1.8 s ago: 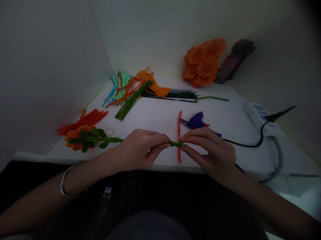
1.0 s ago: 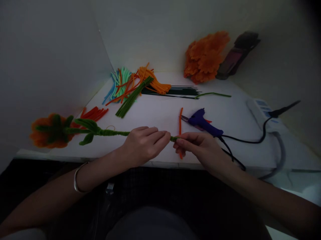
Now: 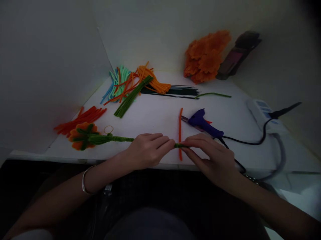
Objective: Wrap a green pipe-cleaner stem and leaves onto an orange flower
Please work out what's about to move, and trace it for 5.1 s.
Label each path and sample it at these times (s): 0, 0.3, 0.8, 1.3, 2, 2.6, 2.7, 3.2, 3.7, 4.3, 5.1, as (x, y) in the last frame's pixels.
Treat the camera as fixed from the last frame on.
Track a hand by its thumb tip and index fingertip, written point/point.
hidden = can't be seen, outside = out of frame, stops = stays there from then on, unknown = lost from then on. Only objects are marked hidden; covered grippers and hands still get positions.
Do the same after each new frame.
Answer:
long green pipe cleaner: (214, 93) (214, 93) (214, 93) (214, 93) (206, 97) (176, 124) (180, 130) (145, 139) (146, 145) (151, 160) (163, 174)
pink thread snips: (186, 119) (186, 119) (186, 119) (186, 119) (186, 119) (189, 122) (190, 123) (192, 125) (191, 127) (193, 138) (180, 159)
left hand: (168, 146)/(172, 144) (170, 149)/(173, 147) (170, 150)/(171, 150) (163, 150)/(166, 150) (161, 143)/(170, 128) (175, 130)/(179, 121) (175, 141)/(180, 145) (150, 143)/(150, 148) (152, 148)/(151, 155) (156, 161)/(153, 167) (163, 180)/(158, 192)
right hand: (186, 149)/(183, 145) (186, 152)/(182, 149) (184, 154)/(179, 151) (176, 153)/(172, 152) (203, 97)/(205, 93) (180, 114)/(182, 112) (184, 125)/(184, 120) (198, 131)/(201, 131) (196, 133)/(201, 135) (198, 145)/(198, 147) (181, 163)/(184, 171)

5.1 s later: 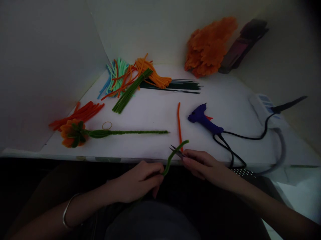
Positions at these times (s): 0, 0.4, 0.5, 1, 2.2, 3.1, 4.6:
long green pipe cleaner: (166, 172) (169, 174) (168, 180) (157, 191) (183, 170) (181, 168) (183, 159)
pink thread snips: (181, 155) (183, 158) (184, 157) (184, 168) (198, 170) (193, 171) (206, 150)
left hand: (164, 177)/(160, 189) (168, 178)/(167, 184) (169, 172)/(170, 159) (178, 175)/(190, 162) (172, 167)/(178, 166) (168, 165)/(170, 166) (179, 160)/(177, 161)
right hand: (182, 159)/(185, 167) (184, 155)/(193, 171) (184, 156)/(193, 171) (189, 166)/(197, 185) (200, 165)/(202, 187) (195, 163)/(197, 187) (187, 159)/(189, 154)

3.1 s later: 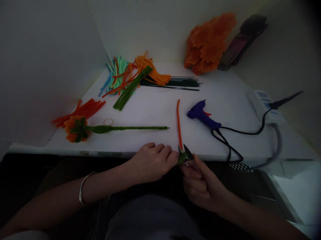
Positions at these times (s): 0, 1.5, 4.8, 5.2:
orange flower with green stem and leaves: (110, 128) (110, 128) (103, 140) (104, 140)
long green pipe cleaner: (180, 159) (182, 151) (151, 108) (151, 108)
short green pipe-cleaner piece: hidden (190, 144) (174, 122) (174, 122)
pink thread snips: (191, 162) (203, 142) (220, 110) (220, 110)
left hand: (168, 157)/(169, 159) (178, 152)/(176, 153) (155, 135)/(157, 132) (155, 135)/(158, 131)
right hand: (193, 154)/(195, 177) (186, 151)/(188, 146) unknown

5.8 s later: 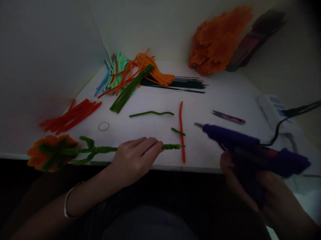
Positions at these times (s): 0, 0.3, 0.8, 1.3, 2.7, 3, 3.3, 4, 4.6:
orange flower with green stem and leaves: (96, 150) (96, 147) (93, 147) (90, 152) (90, 151) (86, 151) (83, 156) (82, 156) (85, 152)
short green pipe-cleaner piece: (178, 132) (178, 132) (178, 132) (185, 128) (171, 151) (170, 145) (172, 150) (174, 149) (175, 157)
blue hot glue gun: hidden (236, 123) (220, 129) (224, 137) stops
left hand: (158, 150)/(161, 146) (160, 150)/(160, 147) (154, 148)/(153, 151) (159, 151)/(162, 150) (170, 156)/(159, 154) (165, 148)/(154, 148) (162, 149)/(155, 154) (165, 150)/(156, 154) (166, 158)/(157, 158)

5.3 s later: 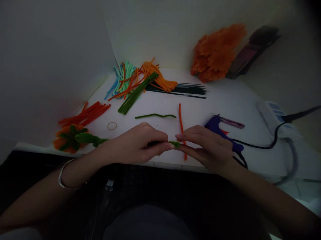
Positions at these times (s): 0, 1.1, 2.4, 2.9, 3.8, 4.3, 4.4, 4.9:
orange flower with green stem and leaves: (99, 141) (102, 139) (97, 155) (96, 155) (98, 157) (97, 158) (97, 158) (98, 128)
short green pipe-cleaner piece: (177, 144) (176, 149) (178, 159) (177, 161) (175, 157) hidden hidden hidden
left hand: (174, 147)/(157, 156) (166, 150)/(161, 148) (175, 159)/(173, 164) (175, 162)/(172, 168) (170, 158)/(168, 163) (168, 158)/(169, 161) (167, 157)/(169, 161) (174, 152)/(172, 153)
right hand: (178, 147)/(177, 139) (175, 154)/(175, 149) (178, 165)/(176, 157) (179, 166)/(178, 160) (174, 161)/(175, 157) (174, 158)/(175, 155) (173, 158)/(174, 155) (190, 149)/(187, 138)

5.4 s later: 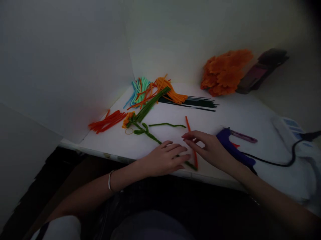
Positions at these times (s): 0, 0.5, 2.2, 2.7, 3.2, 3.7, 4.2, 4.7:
orange flower with green stem and leaves: (147, 133) (145, 131) (209, 170) (211, 160) (211, 156) (179, 125) stops
single red-orange pipe cleaner: (192, 141) (192, 141) (192, 141) (192, 141) (192, 141) (192, 141) (199, 144) (187, 173)
left hand: (183, 168)/(188, 158) (162, 194)/(166, 185) unknown
right hand: (186, 141)/(182, 139) (157, 142)/(159, 142) unknown

